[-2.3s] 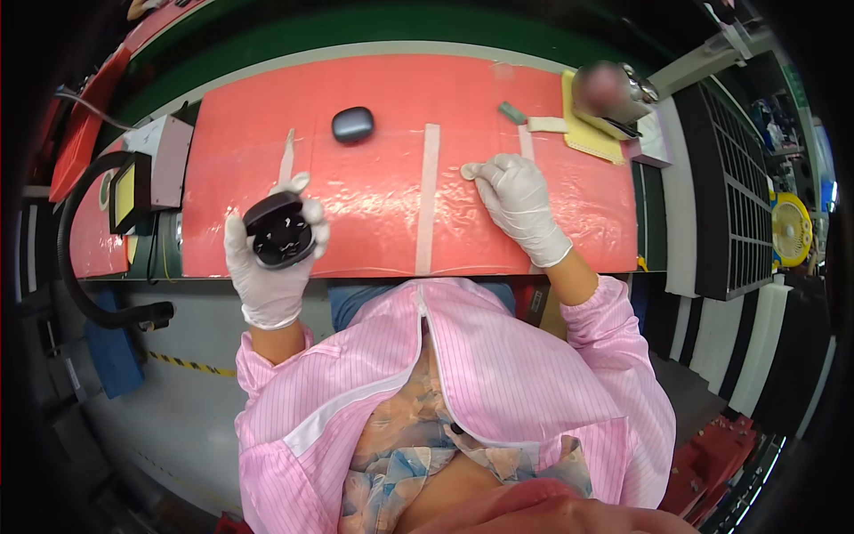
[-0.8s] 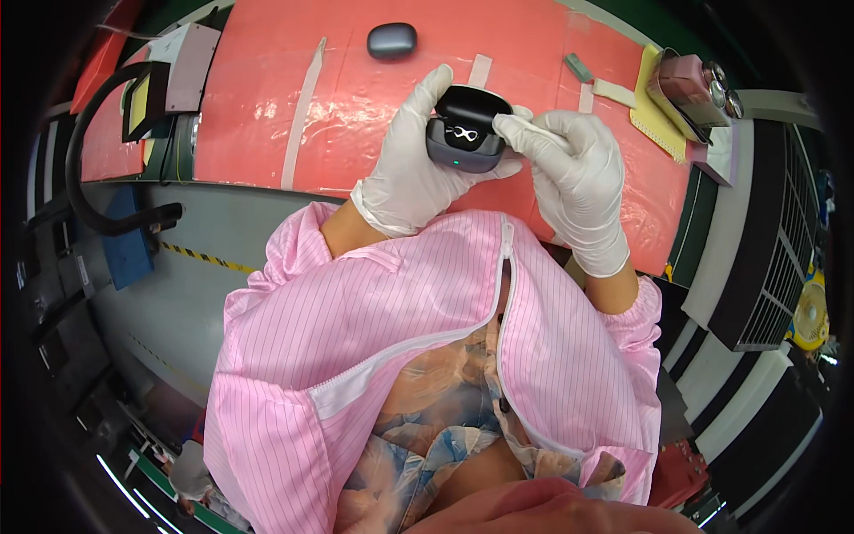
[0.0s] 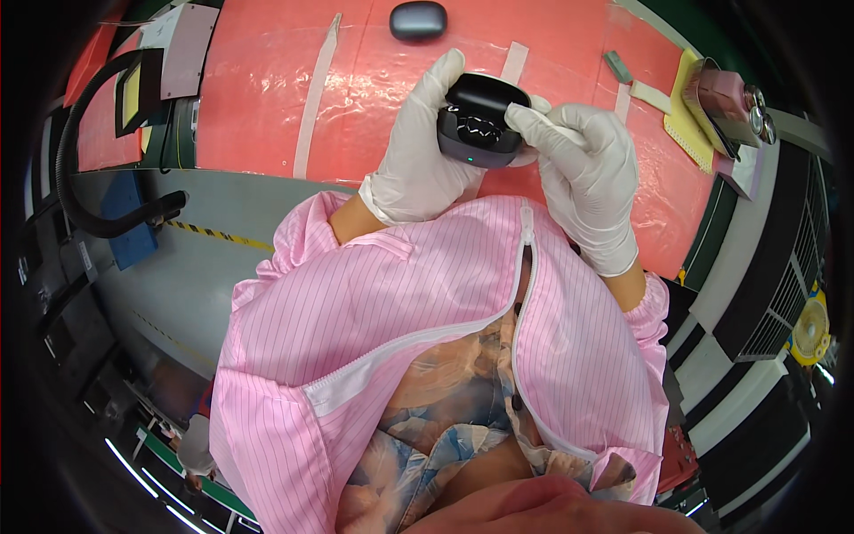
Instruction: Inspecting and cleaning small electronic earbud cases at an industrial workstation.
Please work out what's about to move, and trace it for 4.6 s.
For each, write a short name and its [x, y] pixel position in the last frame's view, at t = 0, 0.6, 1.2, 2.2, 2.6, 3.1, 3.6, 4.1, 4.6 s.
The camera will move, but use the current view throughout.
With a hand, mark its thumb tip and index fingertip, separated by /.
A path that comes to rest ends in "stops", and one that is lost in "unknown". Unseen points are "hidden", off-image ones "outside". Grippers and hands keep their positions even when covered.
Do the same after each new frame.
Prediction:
dark gray earbud case: [480, 123] [467, 125] [462, 149] [462, 125] [470, 119] [466, 115] [471, 107] [482, 121] [494, 139]
white cleaning cloth: [524, 119] [583, 123] [485, 163] [484, 149] [469, 133] [475, 173] [527, 131] [490, 121] [502, 106]
left hand: [441, 50]/[523, 86] [426, 107]/[518, 75] [428, 170]/[508, 100] [430, 142]/[497, 71] [395, 98]/[514, 68] [430, 142]/[490, 49] [405, 61]/[491, 65] [430, 58]/[509, 89] [456, 68]/[533, 117]
right hand: [543, 136]/[520, 113] [581, 142]/[572, 119] [486, 176]/[482, 155] [502, 166]/[482, 139] [497, 162]/[485, 137] [489, 177]/[473, 163] [550, 152]/[529, 128] [535, 141]/[521, 116] [556, 118]/[542, 87]

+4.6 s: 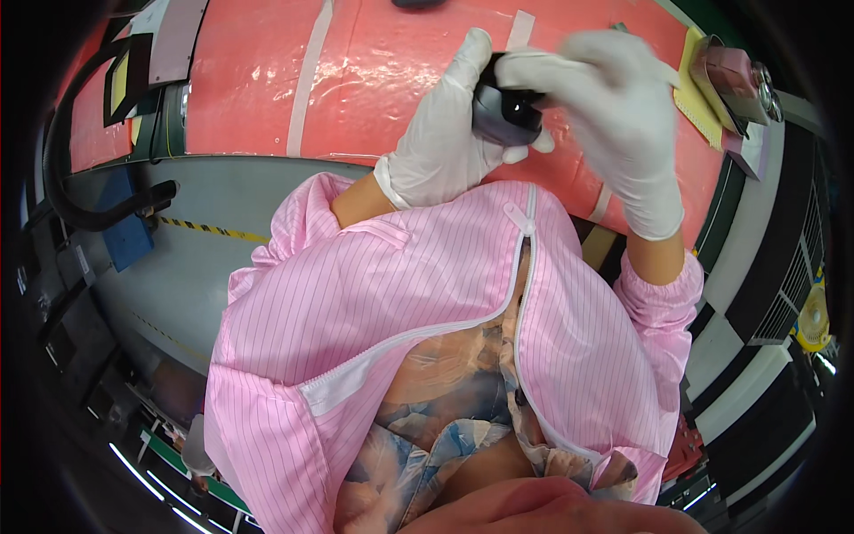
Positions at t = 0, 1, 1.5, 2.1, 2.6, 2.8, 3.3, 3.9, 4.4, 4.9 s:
dark gray earbud case: [507, 104] [496, 81] [497, 115] [485, 137] [489, 88] [490, 85] [509, 96] [500, 93] [500, 109] [510, 105]
white cleaning cloth: [515, 69] [585, 95] [575, 95] [583, 100] [598, 96] [548, 87] [579, 80] [579, 80] [532, 84] [540, 82]
left hand: [466, 30]/[546, 83] [447, 25]/[538, 63] [437, 52]/[563, 79] [375, 106]/[564, 97] [470, 58]/[524, 39] [476, 53]/[534, 51] [482, 57]/[545, 70] [470, 49]/[538, 64] [460, 51]/[526, 82] [529, 139]/[524, 33]
right hand: [573, 82]/[559, 47] [591, 109]/[579, 91] [584, 113]/[583, 96] [585, 112]/[585, 93] [581, 117]/[584, 92] [543, 118]/[528, 85] [550, 115]/[576, 53] [586, 105]/[599, 65] [553, 111]/[545, 101] [559, 120]/[536, 89]

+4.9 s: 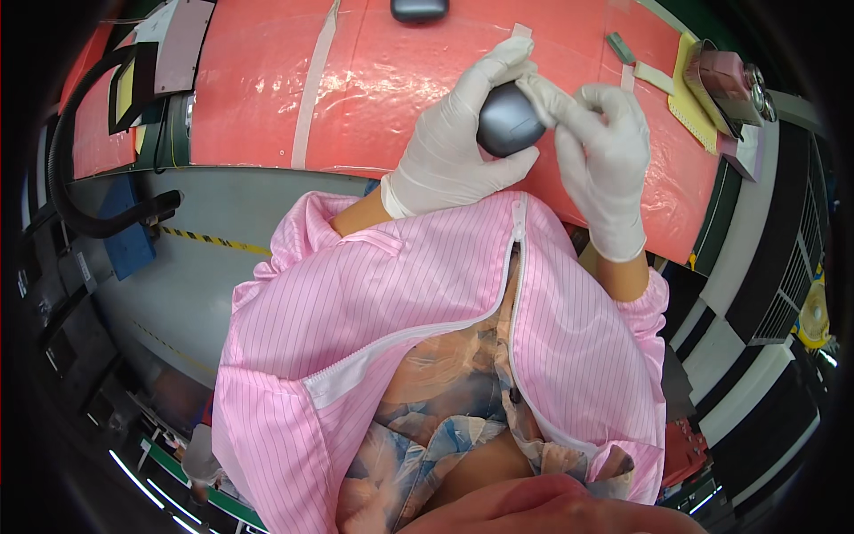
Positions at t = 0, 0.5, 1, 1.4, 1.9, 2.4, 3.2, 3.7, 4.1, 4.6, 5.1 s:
dark gray earbud case: [508, 119] [525, 152] [563, 139] [687, 174] stops
dark gray earbud case: [419, 8] [419, 8] [419, 8] [423, 9] [538, 77] [535, 109] [327, 183] [219, 184] [226, 205] [404, 50] [464, 98]
white cleaning cloth: [536, 96] [545, 113] [597, 81] [597, 81] [597, 81] [597, 81] [560, 69] [552, 80] [751, 81] [765, 93] [508, 97]
left hand: [527, 152]/[521, 48] [530, 189]/[540, 54] [535, 160]/[543, 58] [433, 25]/outside [531, 65]/[540, 43] [537, 131]/[522, 86] [292, 180]/[380, 166] [194, 183]/[204, 176] [196, 188]/[241, 172] [326, 9]/[439, 11] [420, 31]/[514, 69]
right hand: [556, 132]/[533, 102] [570, 137]/[553, 104] [566, 159]/[574, 112] [697, 173]/[711, 168] [569, 75]/[558, 45] [569, 94]/[557, 70] [572, 74]/[571, 55] [568, 95]/[553, 73] [756, 83]/[759, 81] [766, 94]/[762, 79] [551, 115]/[518, 87]

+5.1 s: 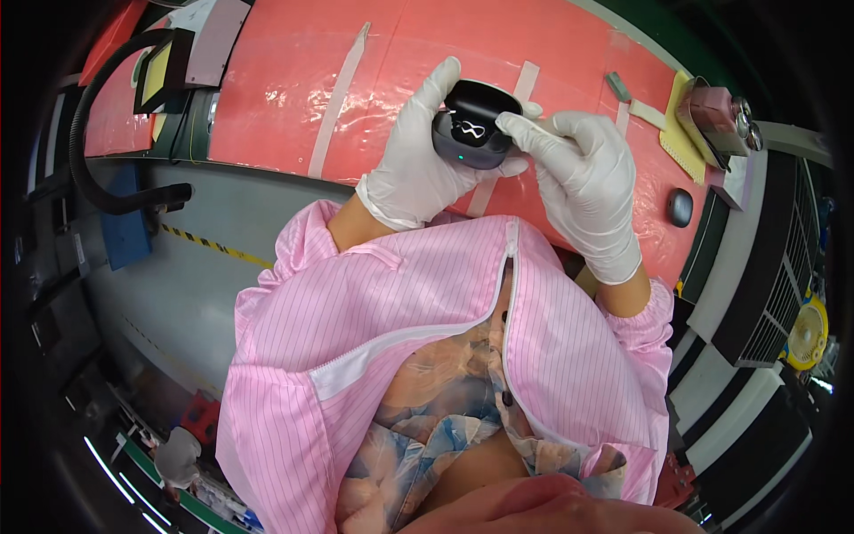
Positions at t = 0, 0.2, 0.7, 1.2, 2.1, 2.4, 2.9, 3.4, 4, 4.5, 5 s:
dark gray earbud case: [476, 125] [477, 124] [483, 135] [485, 150] [471, 128] [470, 139] [470, 122] [480, 138] [483, 141] [490, 133] [493, 139]
white cleaning cloth: [515, 127] [565, 114] [567, 126] [518, 153] [465, 162] [544, 135] [477, 146] [496, 144] [546, 145] [486, 158] [485, 148]
left hand: [444, 62]/[522, 101] [447, 67]/[526, 105] [451, 67]/[537, 106] [451, 139]/[524, 107] [439, 124]/[508, 94] [403, 109]/[511, 96] [451, 124]/[495, 90] [447, 121]/[510, 101] [415, 116]/[519, 100] [452, 116]/[517, 103] [456, 99]/[534, 107]
right hand: [552, 144]/[524, 118] [558, 145]/[549, 117] [562, 153]/[556, 132] [553, 162]/[539, 145] [477, 185]/[469, 166] [556, 159]/[545, 136] [490, 177]/[474, 149] [509, 177]/[500, 141] [555, 165]/[548, 139] [508, 174]/[496, 150] [515, 177]/[504, 151]

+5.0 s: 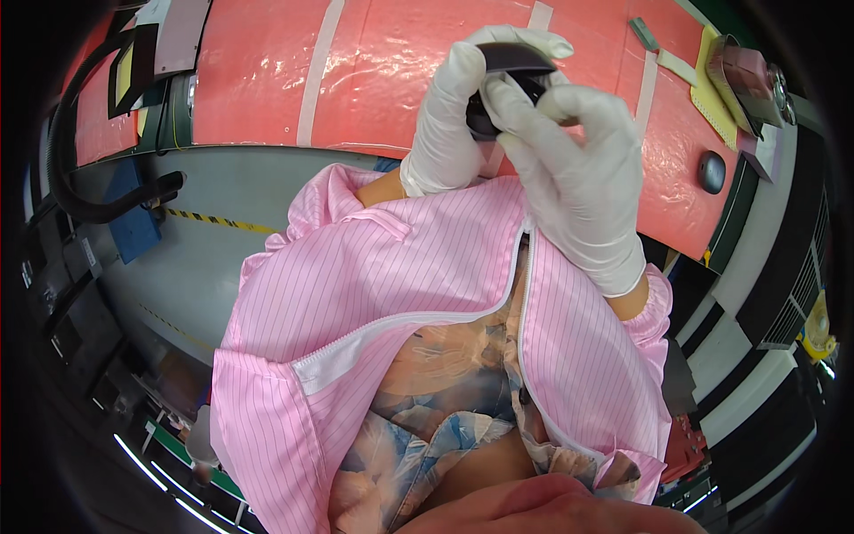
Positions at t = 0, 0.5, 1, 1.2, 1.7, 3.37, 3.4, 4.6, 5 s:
dark gray earbud case: [507, 85] [496, 80] [510, 72] [489, 80] [489, 81] [509, 113] [501, 100] [488, 108] [476, 110]
white cleaning cloth: [496, 97] [550, 108] [516, 94] [585, 71] [574, 92] [509, 78] [506, 74] [583, 80] [587, 85]
left hand: [454, 37]/[555, 49] [439, 30]/[540, 31] [485, 26]/[533, 28] [432, 12]/[543, 40] [391, 33]/[538, 26] [475, 35]/[549, 96] [466, 33]/[540, 89] [408, 53]/[557, 70] [371, 38]/[551, 77]
right hand: [535, 132]/[521, 100] [553, 133]/[540, 112] [550, 116]/[528, 92] [595, 103]/[587, 74] [567, 124]/[577, 89] [535, 94]/[512, 71] [542, 90]/[521, 72] [590, 95]/[592, 74] [593, 93]/[592, 79]

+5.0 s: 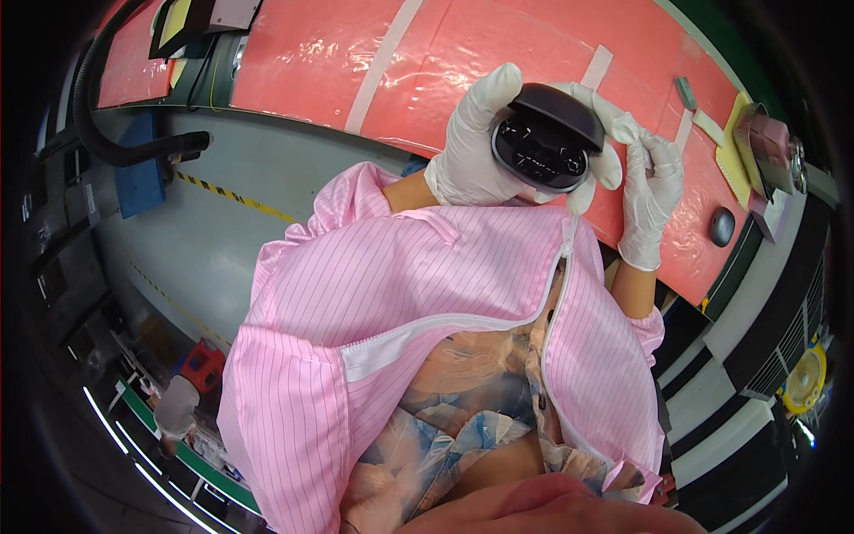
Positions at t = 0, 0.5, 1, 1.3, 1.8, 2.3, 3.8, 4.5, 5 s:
dark gray earbud case: [546, 138] [548, 95] [552, 120] [554, 109] [564, 113] [558, 117] [563, 105] [577, 122] [593, 132]
white cleaning cloth: [626, 129] [632, 126] [630, 125] [629, 124] [636, 134] [631, 127] [616, 106] [672, 135] [672, 135]
left hand: [468, 46]/[611, 121] [488, 23]/[594, 72] [523, 52]/[612, 88] [498, 31]/[602, 77] [512, 18]/[620, 82] [517, 32]/[615, 79] [563, 68]/[605, 71] [560, 77]/[618, 106] [604, 151]/[612, 81]
right hand: [630, 138]/[632, 125] [630, 139]/[631, 124] [628, 137]/[631, 120] [629, 135]/[631, 117] [627, 136]/[630, 117] [628, 136]/[630, 117] [607, 138]/[592, 108] [585, 149]/[614, 71] [624, 157]/[669, 113]

